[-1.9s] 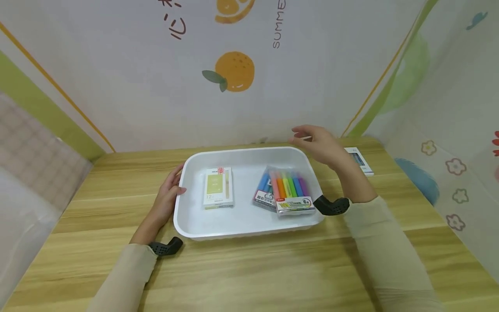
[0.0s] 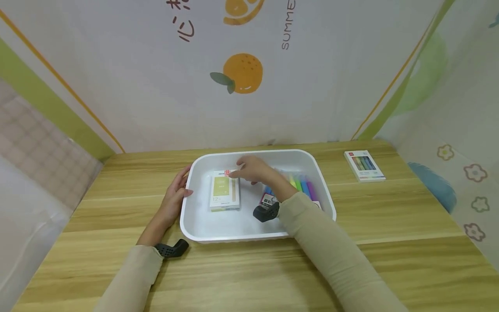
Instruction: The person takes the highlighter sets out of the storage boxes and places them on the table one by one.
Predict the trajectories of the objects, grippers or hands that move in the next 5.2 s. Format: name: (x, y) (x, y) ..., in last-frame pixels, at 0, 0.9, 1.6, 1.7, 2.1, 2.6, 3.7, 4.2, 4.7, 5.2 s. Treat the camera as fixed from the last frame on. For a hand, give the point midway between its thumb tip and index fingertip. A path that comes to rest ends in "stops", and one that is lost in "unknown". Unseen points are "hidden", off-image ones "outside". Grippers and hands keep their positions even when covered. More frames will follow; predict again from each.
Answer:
white and yellow-green highlighter box: (225, 191) (224, 190) (224, 193) (224, 194) (221, 204) (221, 211) (219, 212) (214, 210) (211, 210) (210, 210)
right hand: (229, 171) (228, 179) (227, 184) (227, 185) (224, 193) (222, 199) (220, 199) (216, 196) (211, 194) (209, 197)

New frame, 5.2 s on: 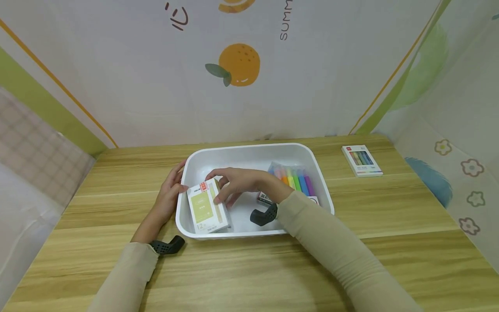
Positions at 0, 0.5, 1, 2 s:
white and yellow-green highlighter box: (207, 206) (208, 205) (214, 189) (269, 155)
right hand: (205, 193) (205, 193) (212, 175) (274, 142)

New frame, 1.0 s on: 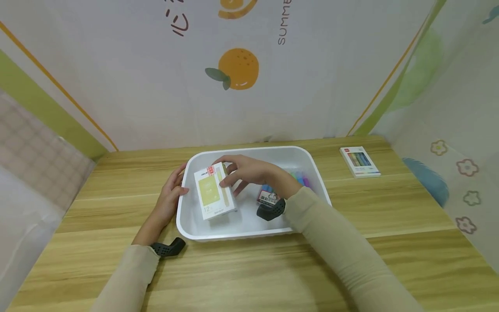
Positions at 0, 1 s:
white and yellow-green highlighter box: (214, 191) (268, 157)
right hand: (212, 176) (273, 143)

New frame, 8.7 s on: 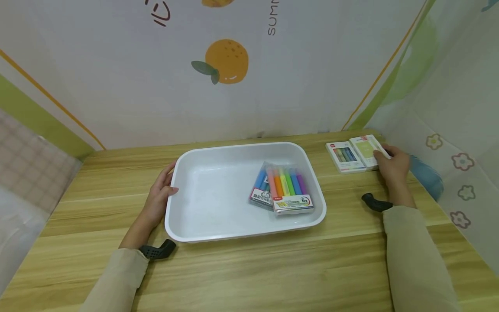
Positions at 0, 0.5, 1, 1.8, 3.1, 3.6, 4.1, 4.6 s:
white and yellow-green highlighter box: (369, 150) (363, 151) (357, 152) (345, 153) (331, 154) stops
white box with dark pen picture: (345, 156) (341, 156) (334, 157) (322, 158) (313, 158) stops
right hand: (378, 147) (371, 147) (365, 149) (352, 150) (336, 151) (337, 151) (337, 149) (329, 139)

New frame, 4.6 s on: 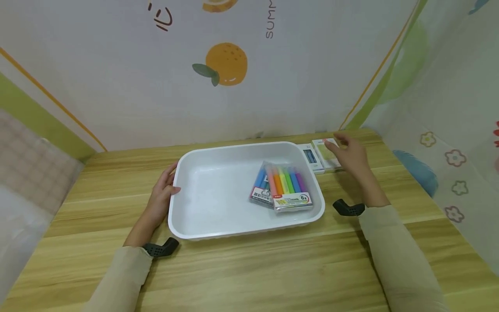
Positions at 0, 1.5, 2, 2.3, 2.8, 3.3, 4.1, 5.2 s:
clear pack of rainbow highlighters: (288, 186) (288, 186) (288, 188) (288, 188) (287, 196) (285, 201) (283, 203) (281, 196)
right hand: (326, 138) (270, 164) (271, 171) (271, 174) (271, 181) (271, 185) (271, 187) (274, 179)

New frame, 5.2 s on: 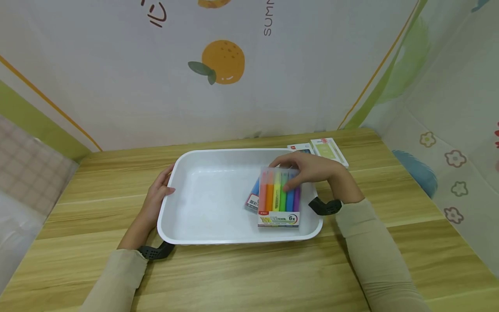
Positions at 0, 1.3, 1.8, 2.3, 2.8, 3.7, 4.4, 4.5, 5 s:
clear pack of rainbow highlighters: (279, 197) (291, 160) (305, 148) (311, 144) (329, 136) (356, 132) (361, 133) stops
right hand: (272, 180) (297, 145) (309, 133) (314, 128) (335, 122) (363, 116) (370, 119) (370, 118) (379, 115)

